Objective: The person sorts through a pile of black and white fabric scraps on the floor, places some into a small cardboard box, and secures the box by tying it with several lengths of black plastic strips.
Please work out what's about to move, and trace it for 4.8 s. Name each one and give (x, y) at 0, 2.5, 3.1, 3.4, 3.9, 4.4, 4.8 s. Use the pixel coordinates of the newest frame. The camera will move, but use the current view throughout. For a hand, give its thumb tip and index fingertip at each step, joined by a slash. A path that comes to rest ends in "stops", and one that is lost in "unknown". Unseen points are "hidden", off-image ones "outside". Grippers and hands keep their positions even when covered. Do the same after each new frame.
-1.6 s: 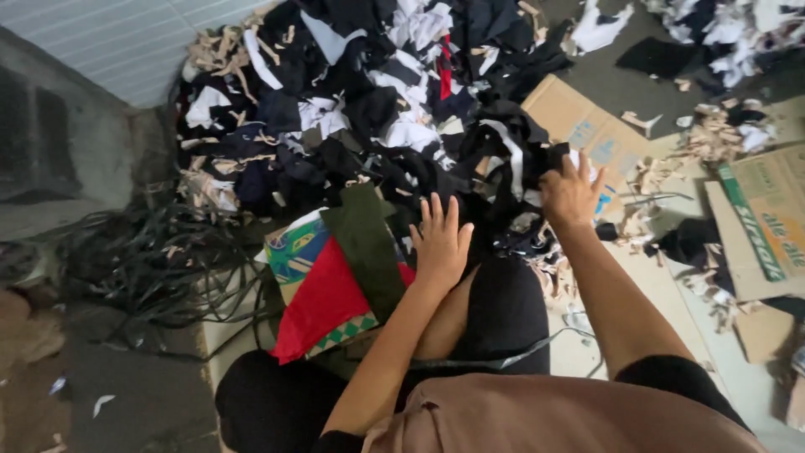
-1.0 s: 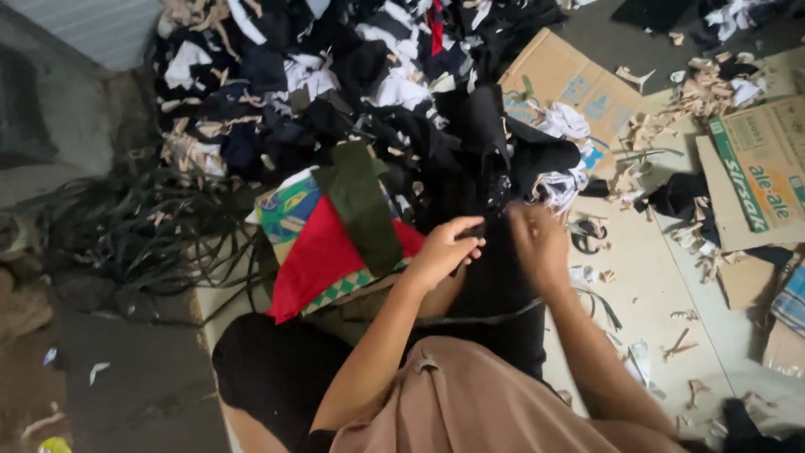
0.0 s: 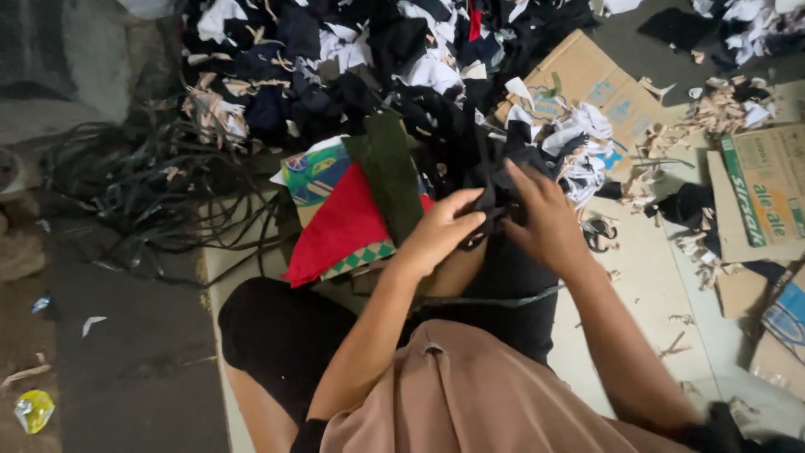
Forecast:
black fabric scrap with thin tails: (497, 195) (268, 129) (322, 195) (352, 198) (352, 193) (343, 183) (315, 207)
left hand: (484, 215)/(487, 192) (254, 174)/(250, 148) (262, 221)/(255, 210) (286, 223)/(283, 218) (268, 234)/(265, 225) (295, 225)/(296, 213) (257, 229)/(265, 208)

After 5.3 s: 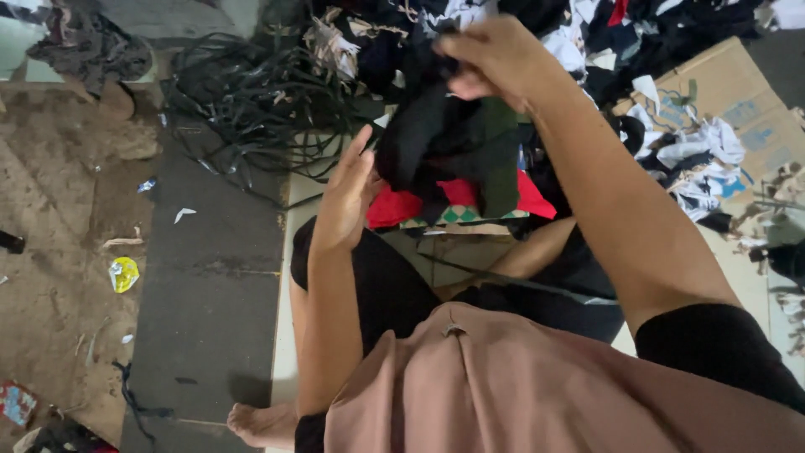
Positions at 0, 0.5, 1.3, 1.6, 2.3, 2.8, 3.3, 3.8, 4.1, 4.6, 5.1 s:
black fabric scrap with thin tails: (421, 132) (424, 157) (445, 160) (448, 156) (427, 154) (420, 151) (416, 169) stops
jagged white fabric scrap: (562, 48) (562, 48) (562, 48) (562, 48) (562, 48) (562, 48) (562, 48) (562, 48) (552, 61) (637, 58) (466, 146)
left hand: (365, 154)/(369, 128) (424, 166)/(399, 142) (434, 184)/(412, 158) (434, 183)/(411, 158) (439, 187)/(414, 159) (481, 162)/(458, 127) (599, 149)/(586, 114) (574, 65)/(561, 36) (552, 97)/(556, 61) (629, 31)/(633, 18) (452, 135)/(457, 130)
right hand: (441, 50)/(455, 67) (429, 154)/(426, 119) (528, 150)/(528, 121) (545, 127)/(543, 115) (436, 176)/(434, 144) (461, 172)/(463, 134) (596, 155)/(593, 121) (572, 75)/(573, 48) (565, 74)/(570, 74) (688, 18)/(690, 11) (493, 115)/(482, 112)

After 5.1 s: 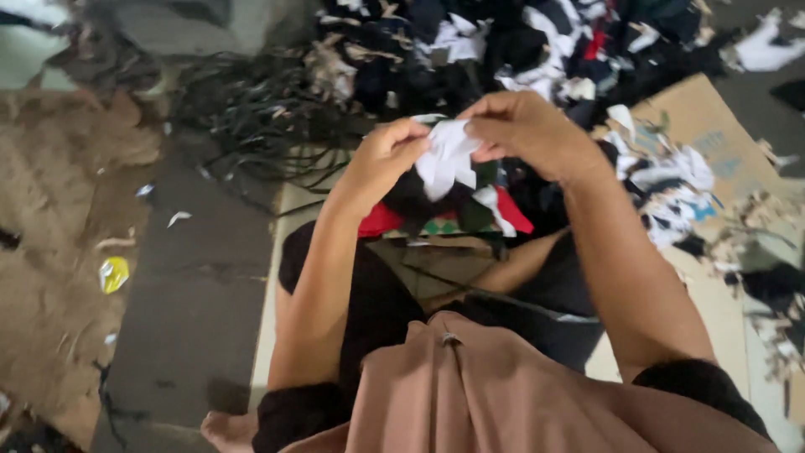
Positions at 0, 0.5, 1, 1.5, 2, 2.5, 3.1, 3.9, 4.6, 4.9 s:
jagged white fabric scrap: (445, 156) (424, 129) (417, 146) (419, 154) stops
small white fabric strip: (494, 210) (494, 210) (494, 210) (494, 210) (484, 199) (433, 185) hidden hidden hidden hidden
left hand: (430, 143)/(436, 140) (357, 152)/(366, 140) (409, 185)/(398, 163) (415, 196)/(401, 177) (393, 201)/(390, 181) (370, 198)/(369, 174) (435, 211)/(420, 188) (523, 209)/(504, 176) (543, 186)/(538, 147) (541, 177)/(540, 137)
right hand: (466, 126)/(457, 123) (422, 149)/(432, 150) (411, 194)/(403, 159) (425, 190)/(416, 167) (478, 186)/(485, 184) (440, 165)/(444, 169) (420, 195)/(418, 164) (512, 186)/(518, 160) (562, 157)/(572, 140) (539, 166)/(542, 162)

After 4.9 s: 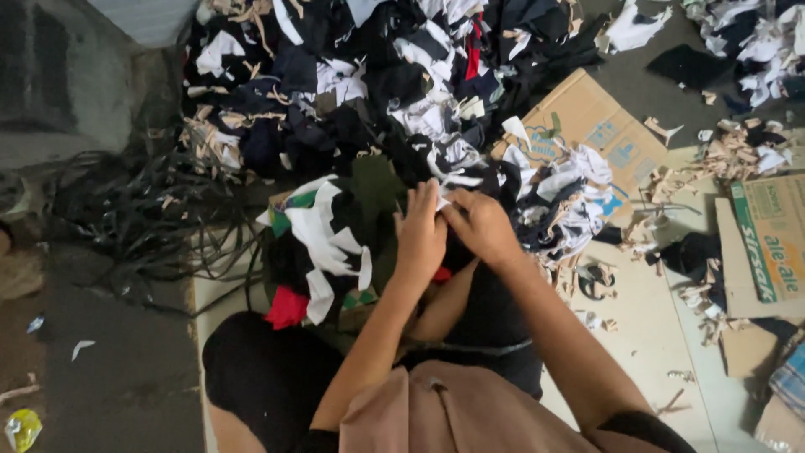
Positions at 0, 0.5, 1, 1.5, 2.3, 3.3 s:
long white fabric scrap: (448, 182) (351, 241) (339, 282) (329, 296) (347, 283) (353, 283)
left hand: (445, 218)/(433, 180) (322, 258)/(329, 244) (314, 299)/(318, 292) (327, 302)/(302, 273) (342, 292)/(323, 258) (453, 236)/(440, 204)
right hand: (440, 209)/(441, 204) (386, 220)/(377, 204) (369, 272)/(369, 273) (326, 295)/(308, 268) (329, 279)/(320, 253) (496, 203)/(504, 201)

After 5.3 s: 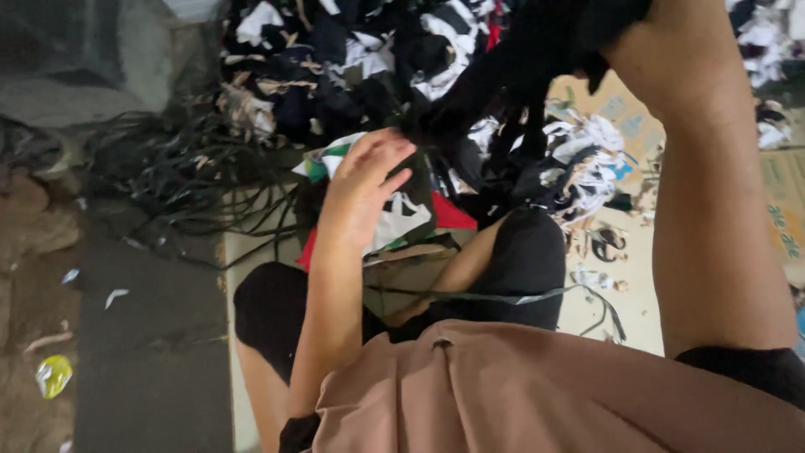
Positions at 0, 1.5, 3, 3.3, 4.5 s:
large ragged black fabric scrap: (528, 69) (321, 186) (326, 187) (323, 184) (362, 164)
left hand: (388, 148)/(397, 135) (358, 219)/(335, 202) (309, 237)/(291, 218) (335, 210)/(305, 189) (367, 188)/(337, 166)
right hand: (568, 41)/(555, 11) (321, 180)/(299, 149) (336, 134)/(325, 114) (342, 191)/(331, 155) (356, 190)/(344, 159)

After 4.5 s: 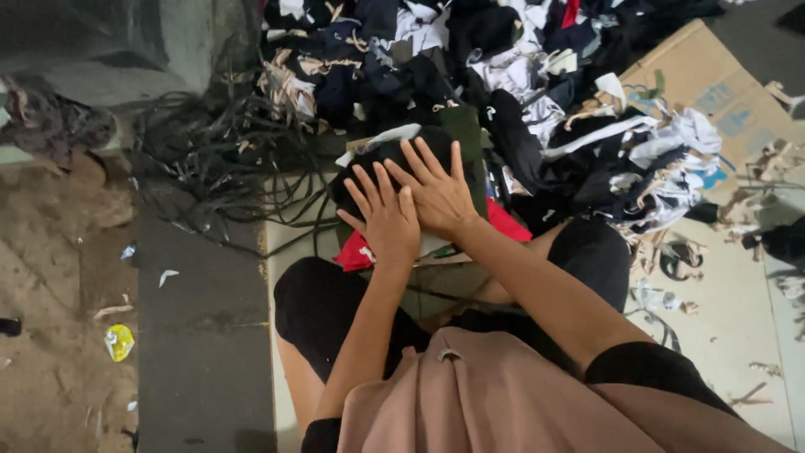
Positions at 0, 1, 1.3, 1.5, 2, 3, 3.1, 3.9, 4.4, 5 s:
large ragged black fabric scrap: (402, 170) (388, 183) stops
wide black fabric strip: hidden (472, 31) (472, 31) (472, 31) (476, 48) (469, 74) (480, 70) (418, 186) (365, 231) (406, 217)
left hand: (406, 192)/(377, 167) (413, 187)/(389, 162) (437, 120)/(407, 92) (458, 85)/(433, 54) (482, 62)/(459, 10) (387, 174)/(401, 154) (386, 191)/(395, 156) (410, 264)/(413, 260) (412, 270)/(400, 241) (405, 307)/(414, 294)
right hand: (395, 196)/(383, 163) (426, 185)/(410, 166) (482, 71)/(477, 51) (496, 54)/(491, 19) (473, 47)/(470, 34) outside outside (367, 89)/(351, 77) (293, 292)/(269, 245) (389, 156)/(357, 148)

